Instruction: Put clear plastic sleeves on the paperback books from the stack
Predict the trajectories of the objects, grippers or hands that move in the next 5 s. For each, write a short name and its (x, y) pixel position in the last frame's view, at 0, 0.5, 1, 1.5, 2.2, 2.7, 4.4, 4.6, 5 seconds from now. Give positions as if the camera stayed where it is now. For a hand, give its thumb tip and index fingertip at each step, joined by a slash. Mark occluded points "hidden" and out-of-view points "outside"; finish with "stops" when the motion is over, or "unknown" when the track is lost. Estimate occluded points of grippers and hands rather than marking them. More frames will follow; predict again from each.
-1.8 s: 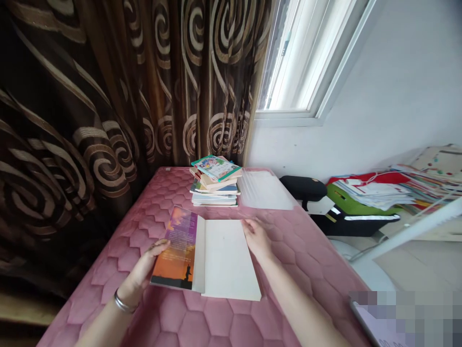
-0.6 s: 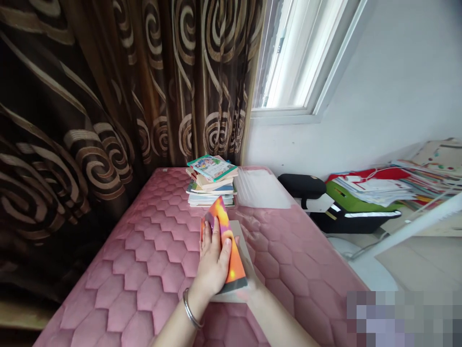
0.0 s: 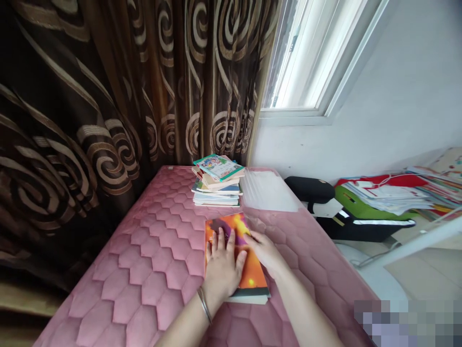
orange and purple paperback book: (237, 258) (234, 257) (230, 253) (225, 253) (224, 245) (223, 247) (231, 238) (224, 210) (224, 263)
clear plastic book sleeve: (263, 246) (264, 249) (260, 246) (257, 247) (252, 239) (252, 239) (252, 227) (241, 230) (220, 236)
left hand: (242, 251)/(233, 230) (211, 243)/(205, 238) (210, 232)/(205, 225) (210, 230)/(208, 233) (207, 226)/(208, 227) (204, 234)/(205, 222) (200, 236)/(199, 229) (188, 230)/(190, 231) (190, 235)/(192, 232)
right hand: (241, 233)/(237, 232) (249, 237)/(249, 246) (250, 236)/(250, 238) (246, 234)/(246, 239) (244, 232)/(242, 237) (241, 234)/(241, 244) (239, 223)/(236, 223) (239, 231)/(238, 227) (230, 290)/(221, 280)

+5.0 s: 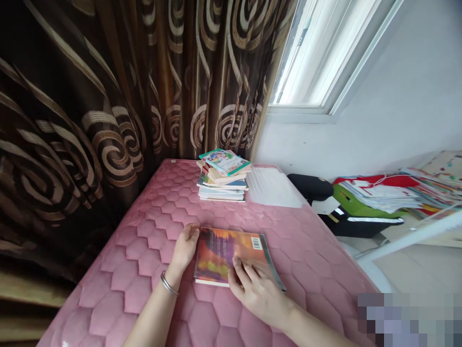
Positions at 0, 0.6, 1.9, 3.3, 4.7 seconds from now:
clear plastic book sleeve: (230, 229) (232, 221) stops
left hand: (199, 228)/(200, 226) (202, 236)/(210, 230) (203, 232)/(206, 230) (214, 290)/(227, 264) (215, 292)/(226, 271)
right hand: (240, 282)/(232, 272) (243, 290)/(236, 275) (234, 186)/(230, 189) (267, 288)/(256, 273) (263, 286)/(256, 279)

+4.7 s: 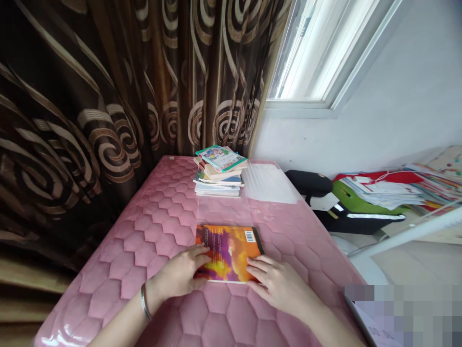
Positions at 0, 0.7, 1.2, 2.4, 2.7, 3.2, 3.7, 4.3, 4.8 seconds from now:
clear plastic book sleeve: (224, 213) (225, 212) (224, 211) (223, 204) stops
left hand: (204, 282)/(216, 263) (206, 266)/(211, 264) (206, 244)/(204, 256) (203, 203)/(201, 198) (201, 204)/(201, 198) (208, 215)/(197, 197) (209, 212)/(198, 198) (212, 214)/(203, 203) (211, 217)/(205, 213)
right hand: (251, 277)/(245, 270) (254, 265)/(247, 267) (255, 249)/(250, 251) (217, 242)/(215, 221) (216, 243)/(213, 223) (231, 226)/(227, 214) (246, 215)/(250, 203) (252, 217)/(252, 213) (254, 216)/(253, 212)

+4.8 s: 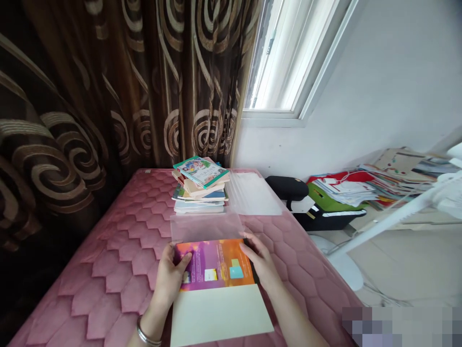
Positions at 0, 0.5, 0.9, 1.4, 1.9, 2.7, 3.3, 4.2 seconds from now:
left hand: (192, 251)/(185, 244) (190, 251)/(184, 245) (189, 252)/(184, 245) (189, 251)/(185, 242) (188, 250)/(184, 243) (187, 251)/(184, 243) (184, 249)/(182, 249) (183, 247)/(182, 256)
right hand: (241, 243)/(239, 236) (239, 243)/(239, 235) (247, 241)/(246, 246) (243, 239)/(241, 247) (242, 243)/(243, 251) (238, 249)/(240, 258) (237, 244)/(240, 254) (238, 242)/(241, 254)

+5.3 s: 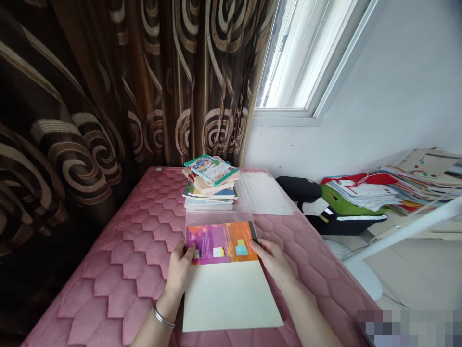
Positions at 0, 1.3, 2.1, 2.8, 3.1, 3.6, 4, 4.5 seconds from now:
right hand: (250, 241)/(247, 250) (245, 242)/(244, 247) (246, 241)/(245, 248) (248, 238)/(254, 251) (249, 240)/(246, 249) (248, 240)/(245, 244) (249, 240)/(254, 242) (250, 241)/(251, 249)

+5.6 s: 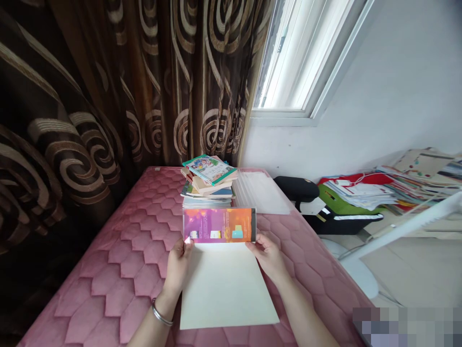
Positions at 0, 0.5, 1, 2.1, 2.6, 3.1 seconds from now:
orange and purple paperback book: (224, 265) (224, 264) (225, 264) (222, 263) (220, 268) (213, 285)
clear plastic book sleeve: (219, 221) (218, 220) (219, 220) (217, 220) (217, 222) (209, 237)
right hand: (247, 242)/(248, 244) (247, 241)/(250, 249) (247, 242)/(247, 246) (244, 238)/(242, 238) (241, 242)/(239, 242) (235, 256)/(237, 257)

